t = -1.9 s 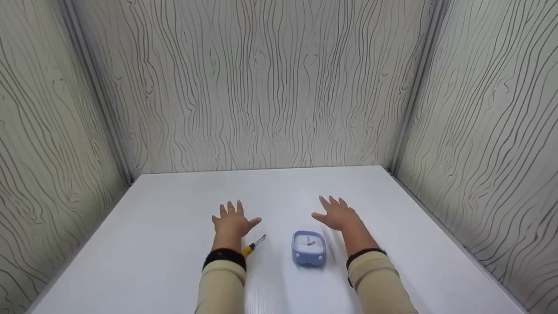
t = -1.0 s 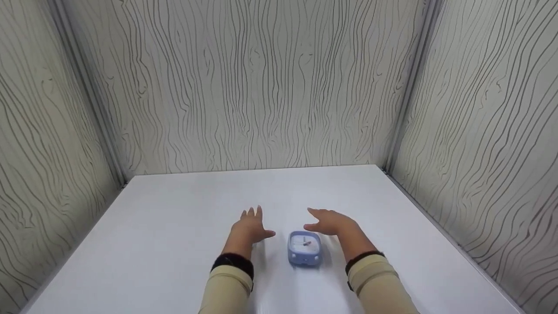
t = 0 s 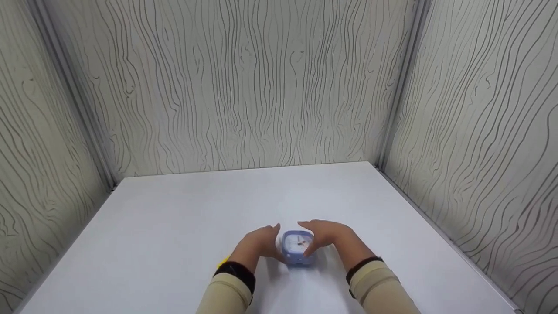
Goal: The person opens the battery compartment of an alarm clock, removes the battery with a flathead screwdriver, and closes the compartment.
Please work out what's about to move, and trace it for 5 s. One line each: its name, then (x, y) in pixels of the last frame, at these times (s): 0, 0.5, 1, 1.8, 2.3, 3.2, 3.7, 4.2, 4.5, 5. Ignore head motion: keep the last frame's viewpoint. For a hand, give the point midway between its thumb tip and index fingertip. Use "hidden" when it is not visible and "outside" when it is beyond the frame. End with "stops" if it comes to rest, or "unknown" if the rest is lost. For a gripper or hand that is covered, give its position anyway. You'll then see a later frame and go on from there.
light blue alarm clock: (298, 248) (298, 247) (300, 248) (295, 239) (293, 232) (293, 222) (294, 222) (292, 231) (292, 239) (292, 240)
left hand: (290, 250) (296, 251) (296, 253) (295, 243) (293, 229) (300, 228) (301, 230) (298, 240) (300, 246) (300, 246)
right hand: (309, 247) (312, 252) (311, 254) (307, 247) (306, 241) (300, 229) stops

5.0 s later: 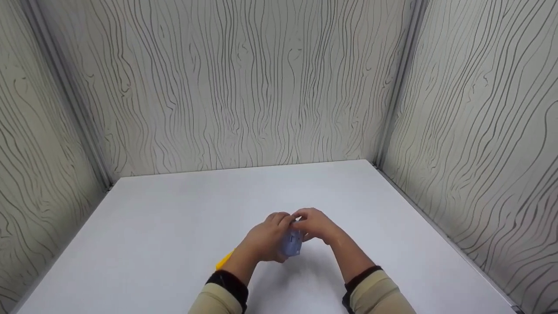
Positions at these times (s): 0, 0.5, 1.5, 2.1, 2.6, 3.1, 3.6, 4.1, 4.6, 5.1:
light blue alarm clock: (290, 239) (289, 227) (283, 234) (282, 249) (284, 254) stops
light blue battery cover: hidden (294, 229) (287, 239) (284, 255) stops
left hand: (299, 245) (293, 232) (286, 245) (284, 259) (283, 261) (285, 257) (285, 261) stops
right hand: (296, 231) (300, 222) (297, 239) (297, 257) (299, 263) (294, 250) (290, 258) (289, 260) stops

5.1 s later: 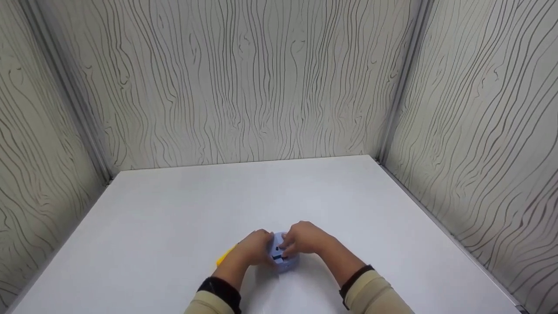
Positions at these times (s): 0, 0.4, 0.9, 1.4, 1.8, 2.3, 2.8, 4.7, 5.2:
light blue battery cover: (282, 253) (281, 252) (282, 249) (304, 229) (307, 233) (309, 241) stops
right hand: (289, 260) (290, 261) (290, 256) (315, 237) (319, 240) (322, 248) (321, 251) (319, 248) (316, 249)

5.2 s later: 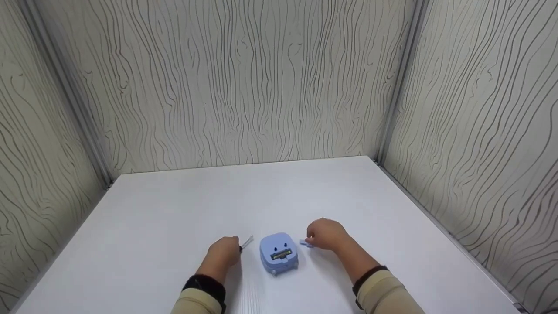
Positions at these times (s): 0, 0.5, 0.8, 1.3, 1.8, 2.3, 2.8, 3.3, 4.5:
yellow-handled flathead screwdriver: hidden (247, 236) (251, 230) (267, 221) (272, 218) (276, 219) (277, 217) (289, 211) (300, 221)
right hand: (314, 249) (306, 247) (298, 243) (284, 235) (280, 231) (283, 232) (288, 233) (298, 224) (310, 228)

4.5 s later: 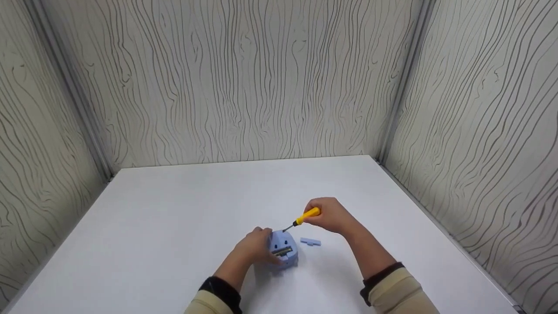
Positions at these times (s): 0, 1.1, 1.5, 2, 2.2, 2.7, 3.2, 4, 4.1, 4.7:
yellow-handled flathead screwdriver: (302, 219) (303, 229) (302, 229) (305, 229) (307, 228) (310, 230) (315, 230) (319, 239) stops
right hand: (311, 226) (309, 235) (308, 234) (312, 234) (315, 233) (320, 233) (324, 235) (327, 247) stops

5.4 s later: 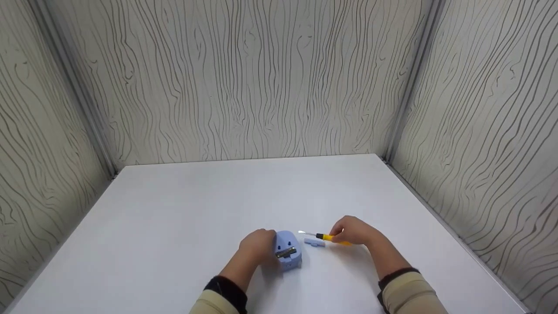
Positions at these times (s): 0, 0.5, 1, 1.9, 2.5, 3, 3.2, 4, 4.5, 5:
yellow-handled flathead screwdriver: (327, 237) (330, 239) (330, 242) (334, 246) (338, 249) stops
dark cylindrical battery: (286, 252) (286, 252) (286, 252) (286, 252) (287, 251) (287, 252) (287, 252) (293, 239) (311, 224) (324, 225)
right hand: (338, 247) (342, 248) (341, 252) (307, 250) (300, 257) (300, 258) (300, 256) (307, 245) (323, 234) (336, 235)

